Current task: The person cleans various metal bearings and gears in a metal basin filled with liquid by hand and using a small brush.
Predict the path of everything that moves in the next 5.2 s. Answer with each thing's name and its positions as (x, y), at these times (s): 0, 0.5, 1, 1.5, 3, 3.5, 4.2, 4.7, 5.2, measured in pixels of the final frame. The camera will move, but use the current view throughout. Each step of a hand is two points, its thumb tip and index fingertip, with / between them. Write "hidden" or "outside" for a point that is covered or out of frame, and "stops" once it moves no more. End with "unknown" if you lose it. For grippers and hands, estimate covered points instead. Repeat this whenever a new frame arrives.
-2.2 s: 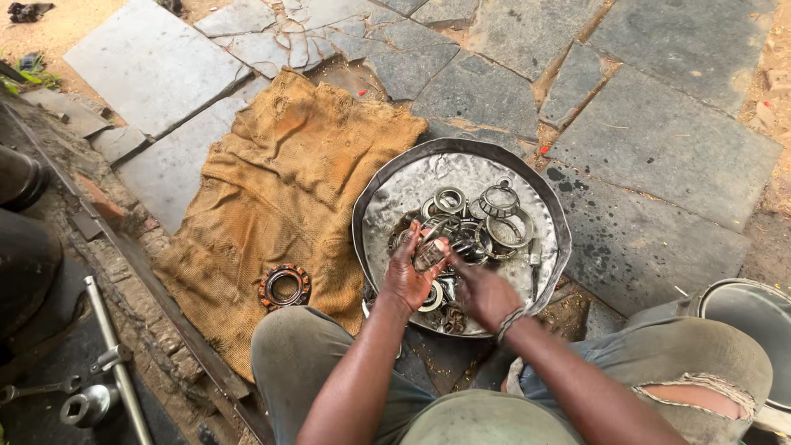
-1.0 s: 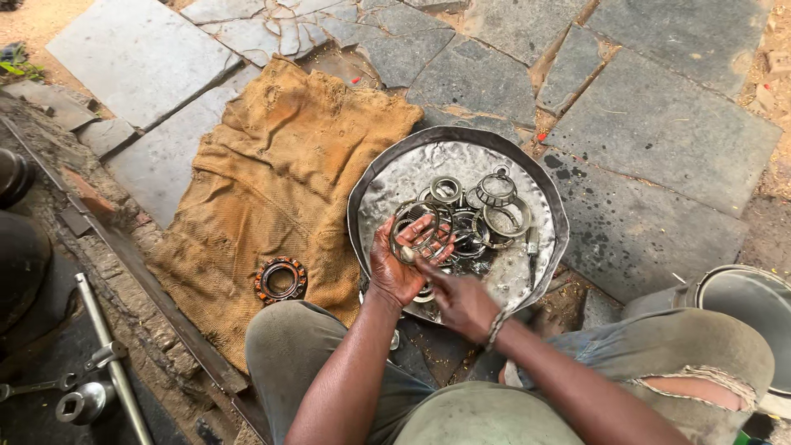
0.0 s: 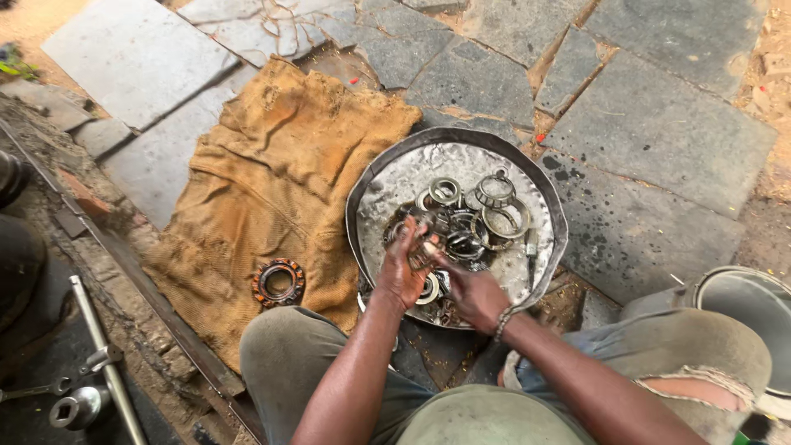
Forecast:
small white brush: (438, 256) (451, 257) (483, 283) (464, 291) (452, 244) (437, 259) (441, 239) (430, 264) (458, 256)
left hand: (406, 221)/(424, 222) (410, 218)/(414, 226) (395, 218)/(401, 232) (388, 220)/(399, 221) (415, 215)/(419, 218) (401, 207)/(413, 212) (403, 213)/(419, 213) stops
right hand: (452, 284)/(439, 268) (466, 277)/(461, 258) (494, 297)/(490, 291) (472, 306)/(466, 296) (475, 272)/(460, 254) (456, 289)/(445, 276) (456, 263)/(441, 236) (446, 291)/(428, 256) (471, 283)/(450, 255)

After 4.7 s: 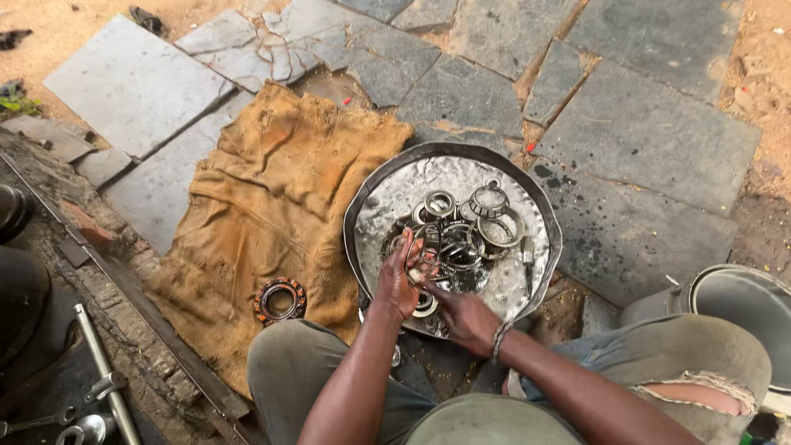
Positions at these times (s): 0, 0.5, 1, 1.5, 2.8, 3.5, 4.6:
metal bearing cage: (420, 261) (417, 256) (417, 257) (418, 262) (423, 256) (409, 252) (404, 259)
small white brush: (425, 283) (453, 274) (426, 292) (438, 284) (449, 248) (485, 299) (472, 304)
left hand: (404, 236)/(417, 236) (401, 235)/(416, 237) (409, 235)/(423, 247) (410, 236)/(423, 247) (406, 233)/(421, 244) (387, 233)/(406, 235) (378, 245)/(399, 247)
right hand: (443, 310)/(423, 275) (467, 301)/(445, 273) (435, 317)/(421, 287) (465, 306)/(437, 281) (484, 280)/(445, 245) (499, 311)/(491, 303) (495, 318)/(484, 311)

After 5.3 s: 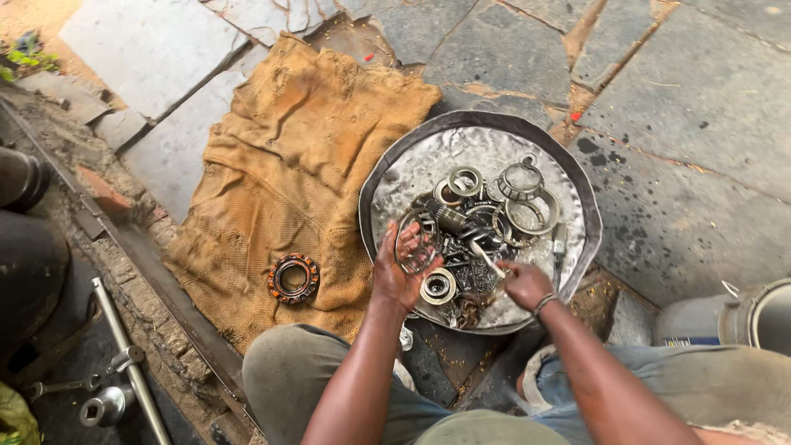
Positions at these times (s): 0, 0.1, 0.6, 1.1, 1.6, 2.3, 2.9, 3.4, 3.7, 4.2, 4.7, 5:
metal bearing cage: (417, 244) (419, 241) (435, 233) (438, 233) (431, 243) (476, 260) (426, 244) (422, 247) (427, 256) (434, 260) stops
small white brush: (488, 261) (482, 250) (442, 273) (457, 271) (471, 268) (522, 237) (531, 261) (542, 267) stops
dark wet rag: (467, 310) (467, 310) (467, 310) (467, 310) (467, 310) (467, 310) (467, 310) (481, 294) (499, 265) (496, 260) (493, 268) (485, 266)
left hand: (389, 223)/(417, 224) (399, 221)/(417, 219) (411, 221)/(424, 216) (412, 221)/(424, 217) (431, 231)/(426, 218) (507, 297)/(462, 224) (408, 241)/(420, 241) (394, 246)/(421, 239) (401, 250)/(427, 245) (402, 251)/(436, 245) (407, 246)/(441, 242) (396, 230)/(439, 231)
right hand: (512, 279)/(497, 266) (514, 280)/(491, 258) (489, 306)/(459, 281) (504, 293)/(475, 264) (507, 291)/(498, 277) (514, 267)/(506, 259) (541, 283)/(547, 278) (489, 309)/(489, 312) (499, 308)/(502, 292) (494, 304)/(493, 300) (492, 316)/(488, 296) (482, 273)/(479, 268)

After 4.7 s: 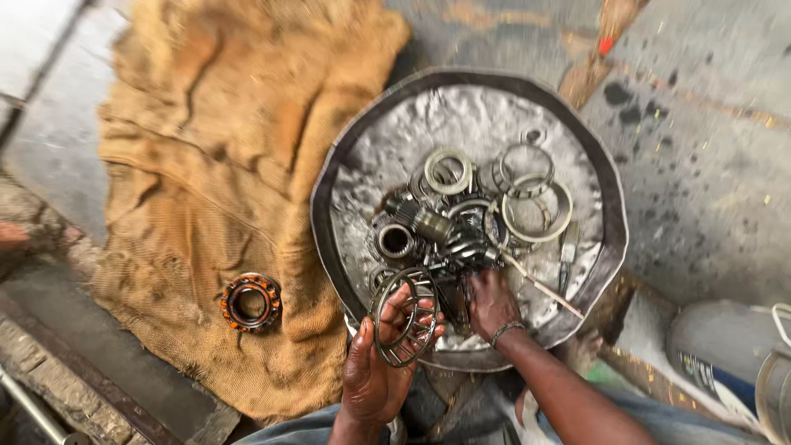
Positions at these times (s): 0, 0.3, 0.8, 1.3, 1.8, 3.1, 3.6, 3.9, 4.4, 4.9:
metal bearing cage: (405, 316) (402, 325) (405, 328) (435, 306) (444, 291) (491, 360) (465, 315) (451, 300) (476, 325) (443, 303)
dark wet rag: (480, 272) (471, 297) outside (365, 416) (455, 444) hidden (473, 399) (458, 378) (479, 376) (497, 374)
left hand: (362, 317)/(409, 287) (342, 298)/(404, 279) (339, 330)/(415, 291) (413, 309)/(420, 272) (416, 293)/(415, 252) (506, 392)/(488, 312) (460, 315)/(456, 264) (399, 273)/(447, 266) (480, 322)/(470, 274) (446, 310)/(409, 257)
right hand: (482, 304)/(475, 280) (467, 272)/(463, 262) (541, 269)/(521, 252) (423, 250)/(431, 253) (484, 261)/(476, 262) (492, 336)/(486, 318) (485, 312)/(475, 299) (478, 302)/(474, 279) (476, 304)/(479, 278) (504, 280)/(493, 270)

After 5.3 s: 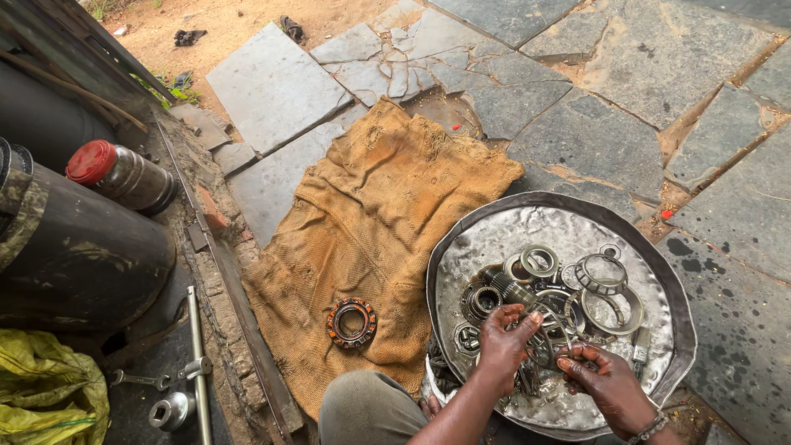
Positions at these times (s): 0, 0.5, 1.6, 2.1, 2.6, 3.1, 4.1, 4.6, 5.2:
metal bearing cage: (548, 337) (547, 352) (554, 335) (565, 321) (552, 337) (414, 296) (406, 282) stops
left hand: (539, 318)/(521, 309) (533, 345)/(513, 327) (534, 340)/(520, 321) (541, 341)/(523, 319) (521, 331)/(504, 315) (493, 291)/(481, 276) (494, 320)/(495, 320) (496, 337)/(494, 335) (507, 360)/(490, 348)
right hand: (563, 364)/(558, 360) (567, 370)/(569, 354) (573, 364)/(581, 338) (579, 354)/(591, 329) (574, 354)/(581, 345) (428, 319)/(433, 307) (576, 418)/(563, 400) (553, 410)/(547, 382) (513, 380)/(509, 379)

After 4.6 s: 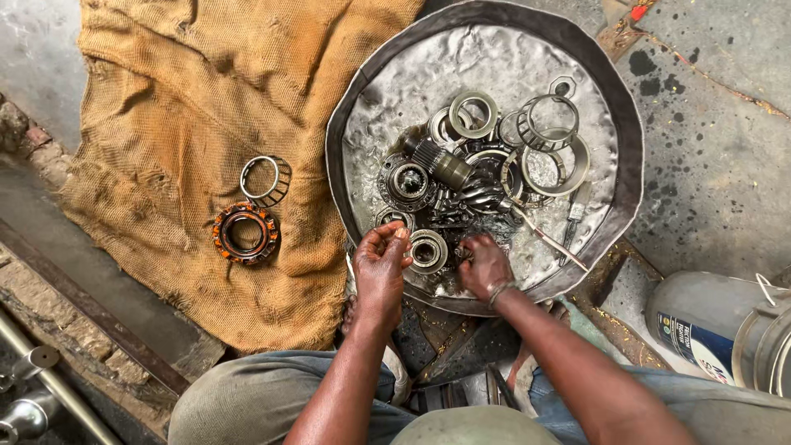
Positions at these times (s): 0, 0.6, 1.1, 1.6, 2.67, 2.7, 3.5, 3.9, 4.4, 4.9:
small steel bearing ring: (425, 251) (421, 249) (415, 247) (398, 240) (416, 249) (416, 251) (419, 247) (416, 234) (432, 234) (477, 226)
dark wet rag: hidden hidden hidden hidden hidden hidden (465, 250) (496, 227) (483, 235) (514, 204)
left hand: (403, 233)/(402, 225) (420, 247)/(399, 230) (390, 229)/(418, 231) (387, 233)/(397, 240) (422, 277)/(412, 245) (417, 278)/(408, 242) (427, 264)/(410, 243) (427, 255)/(421, 246) (413, 221)/(419, 222) (451, 205)/(475, 219)
right hand: (468, 264)/(461, 237) (427, 257)/(423, 253) (483, 246)/(491, 217) (477, 256)/(470, 244) (499, 227)/(497, 217) (494, 228)/(496, 215) (487, 269)/(474, 251) (484, 252)/(494, 225) (491, 241)/(490, 242) (520, 201)/(520, 191)

